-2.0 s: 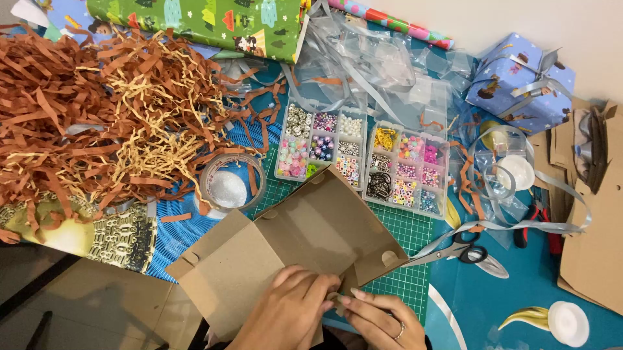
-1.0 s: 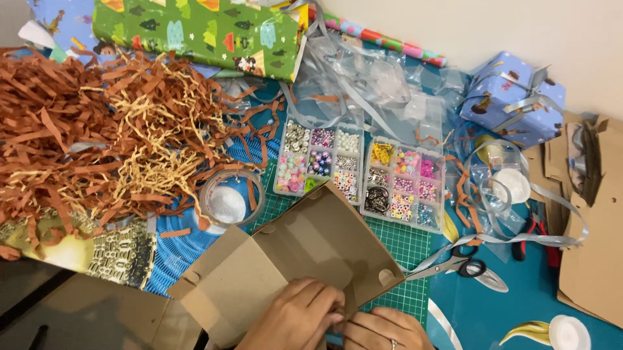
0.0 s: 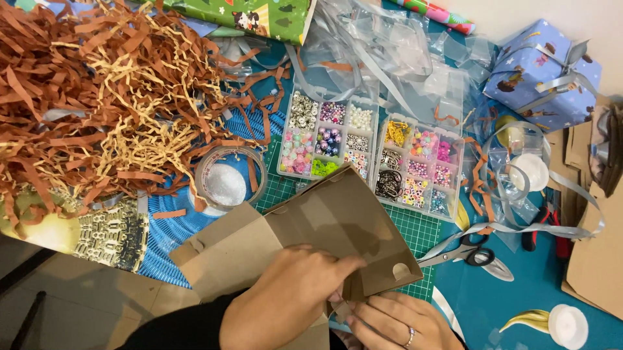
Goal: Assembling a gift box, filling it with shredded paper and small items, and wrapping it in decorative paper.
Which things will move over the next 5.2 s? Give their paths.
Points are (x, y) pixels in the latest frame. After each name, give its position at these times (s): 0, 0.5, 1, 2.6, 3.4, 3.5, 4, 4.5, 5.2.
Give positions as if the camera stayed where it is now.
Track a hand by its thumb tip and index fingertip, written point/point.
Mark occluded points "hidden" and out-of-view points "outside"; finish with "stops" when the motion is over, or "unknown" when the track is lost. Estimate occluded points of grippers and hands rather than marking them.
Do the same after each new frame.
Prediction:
brown cardboard box: (302, 251) (304, 253) (412, 239) (331, 245) stops
handful of orange and tan shredded paper: (146, 107) (146, 107) (146, 107) (114, 8) hidden outside (344, 292) (331, 333) (331, 333)
handful of orange shredded paper: hidden hidden hidden hidden (158, 68) (158, 68) (158, 68) (147, 64) outside
left hand: (327, 285)/(375, 256) (342, 278)/(356, 273) (98, 295)/(97, 242) (149, 66)/outside (110, 57)/outside (119, 61)/(82, 1) (129, 81)/(97, 5) (104, 84)/(112, 23) (109, 80)/(123, 52)
right hand: (353, 333)/(350, 320) (356, 311)/(340, 305) (394, 338)/(396, 336) outside unknown

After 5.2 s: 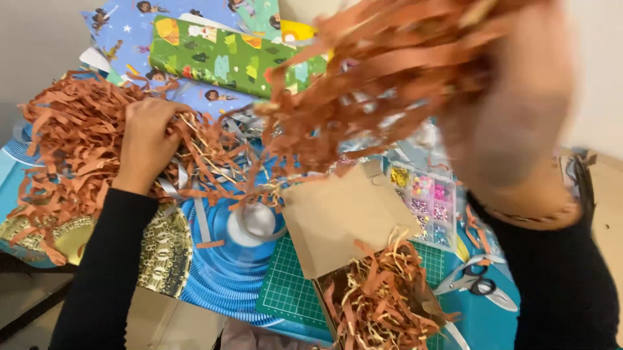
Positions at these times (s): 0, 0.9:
handful of orange shredded paper: (389, 78) (369, 291)
left hand: (172, 133)/(187, 113) outside/(360, 328)
right hand: (485, 6)/(415, 24) (412, 332)/(382, 309)

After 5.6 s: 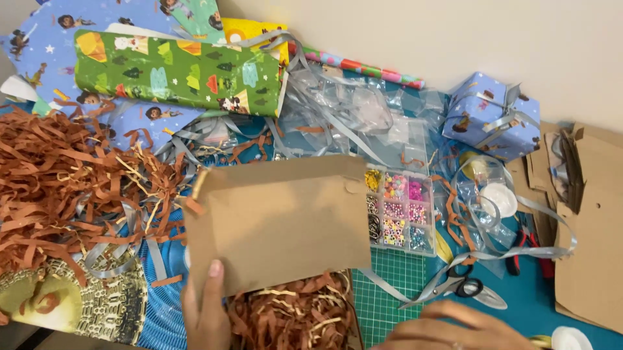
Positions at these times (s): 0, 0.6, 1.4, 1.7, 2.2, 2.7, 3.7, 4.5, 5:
brown cardboard box: (280, 258) (212, 267) (246, 266) (234, 264) (226, 262) (229, 260) (228, 260) (231, 252) (233, 253)
handful of orange and tan shredded paper: (290, 316) (239, 325) (256, 331) (243, 336) (250, 318) (252, 318) (246, 316) (254, 299) (252, 304)
handful of orange shredded paper: (290, 311) (239, 325) (254, 331) (240, 339) (249, 321) (251, 320) (244, 319) (252, 295) (249, 300)
bag of magenta beads: hidden (349, 250) (306, 324) (219, 328) (219, 322) (221, 321) (217, 321) (227, 317) (224, 318)
bag of lime green beads: hidden (315, 249) (315, 249) (315, 249) (315, 249) (301, 278) (256, 324) (261, 320) (260, 319)
bag of pastel beads: hidden (299, 258) (299, 258) (299, 258) (299, 258) (299, 258) (300, 246) (249, 339) (265, 341)
left hand: (228, 250)/(192, 223) (135, 278)/(129, 271) (189, 299)/(171, 254) (185, 294)/(163, 255) (172, 302)/(134, 270) (179, 309)/(137, 270) (157, 312)/(138, 263) (191, 296)/(146, 264) (184, 301)/(148, 258)

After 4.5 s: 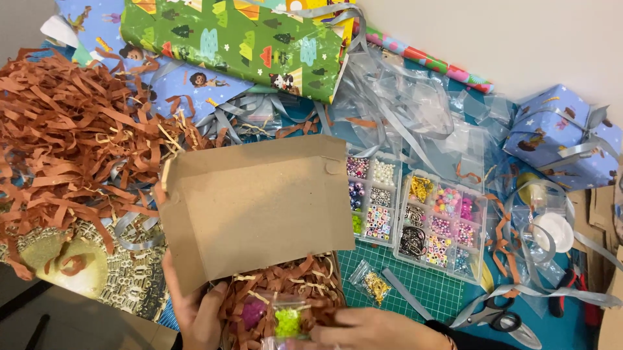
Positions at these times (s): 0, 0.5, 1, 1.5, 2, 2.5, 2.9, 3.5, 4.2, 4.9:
brown cardboard box: (263, 243) (266, 244) (271, 246) (272, 249) (282, 253) (302, 259) (304, 262) (342, 271) outside (309, 333)
handful of orange and tan shredded paper: (282, 297) (280, 302) (285, 307) (280, 307) (288, 311) (275, 329) (271, 327) (322, 319) hidden hidden
handful of orange shredded paper: (280, 292) (278, 297) (282, 302) (277, 301) (285, 303) (267, 338) (263, 339) (322, 312) hidden hidden
bag of magenta beads: (253, 311) (251, 312) (254, 313) (253, 310) (263, 314) (271, 321) (278, 319) (289, 316) hidden hidden
bag of lime green beads: (287, 320) (287, 319) (289, 319) (288, 320) (297, 325) (304, 338) (308, 339) (316, 340) hidden hidden
bag of pastel beads: (280, 345) (291, 345) (292, 348) (287, 349) outside outside outside outside outside outside
bag of gold charms: (374, 284) (371, 284) (381, 302) (320, 318) (332, 323) (338, 331) (343, 339) outside hidden hidden
left hand: (219, 283)/(176, 242) (212, 289)/(178, 236) (217, 289)/(182, 237) (217, 282)/(187, 235) (231, 290)/(203, 239) (242, 286)/(223, 228) (244, 292)/(221, 236) (265, 273)/(252, 229) outside outside
right hand: outside (386, 292)/(377, 264) (383, 310)/(377, 297) (339, 344)/(326, 328) (338, 326)/(326, 306) outside/(285, 315) outside/(262, 315) (423, 258)/(445, 267) outside outside

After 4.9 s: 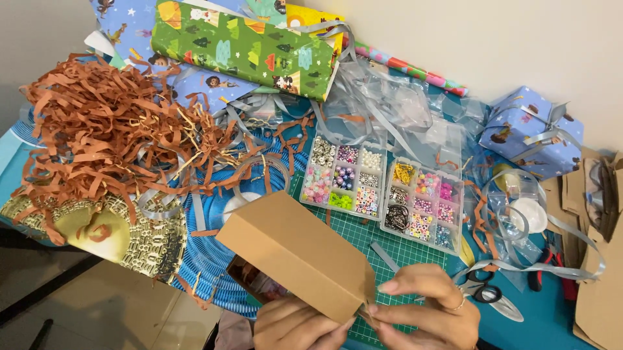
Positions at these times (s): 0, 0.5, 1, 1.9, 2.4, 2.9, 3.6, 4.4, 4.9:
brown cardboard box: (300, 264) (299, 258) (302, 258) (313, 252) (311, 247) (306, 249) (321, 246) (369, 254) (382, 256)
handful of orange shredded paper: hidden (251, 269) (257, 267) (268, 254) (273, 249) (269, 259) (275, 256) (379, 278) hidden
bag of lime green beads: hidden hidden hidden (303, 267) (306, 263) (304, 267) (314, 258) (353, 278) hidden
bag of pastel beads: (270, 288) (277, 286) (285, 285) (285, 277) (288, 274) (296, 278) (299, 270) (355, 299) hidden
left hand: (349, 307)/(347, 311) (365, 325)/(358, 300) (359, 328)/(364, 293) (364, 293)/(359, 314) (369, 310)/(365, 292) (372, 326)/(375, 290) (384, 339)/(377, 278) (325, 256)/(320, 238) (356, 291)/(340, 288)
right hand: (375, 315)/(376, 309) (369, 313)/(372, 301) (377, 299)/(391, 290) (387, 301)/(397, 299) (382, 296)/(391, 293) (383, 293)/(389, 282) (403, 276)/(398, 238) (466, 204)/(447, 186) (364, 296)/(365, 293)

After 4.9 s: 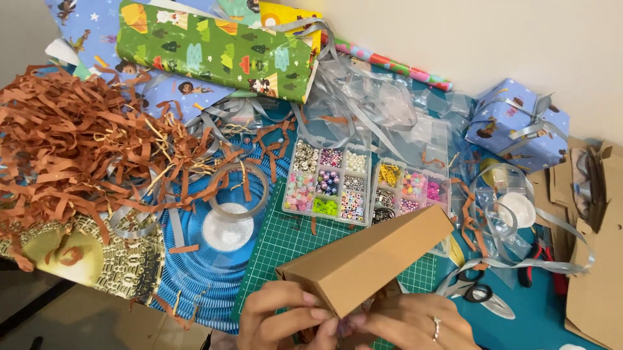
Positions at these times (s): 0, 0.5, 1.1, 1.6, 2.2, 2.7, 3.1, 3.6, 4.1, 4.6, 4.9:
brown cardboard box: (362, 272) (360, 261) (339, 248) (362, 273) (350, 260) (348, 255) (346, 256) (347, 260) (349, 260) (348, 259) (348, 265)
left hand: (336, 311)/(318, 310) (312, 288)/(284, 274) (279, 263)/(264, 238) (295, 313)/(282, 290) (284, 284)/(278, 286) (287, 296)/(287, 289) (277, 294)/(277, 305) (271, 299)/(274, 300) (280, 305)/(277, 312) (280, 289)/(276, 305) (269, 284)/(260, 315)
right hand: (344, 317)/(346, 312) (318, 289)/(326, 267) (313, 268)/(310, 251) (311, 333)/(327, 281) (306, 287)/(305, 279) (321, 290)/(312, 285) (297, 289)/(295, 289) (306, 293)/(300, 288) (313, 301)/(313, 297) (312, 297)/(310, 294) (316, 299)/(310, 290)

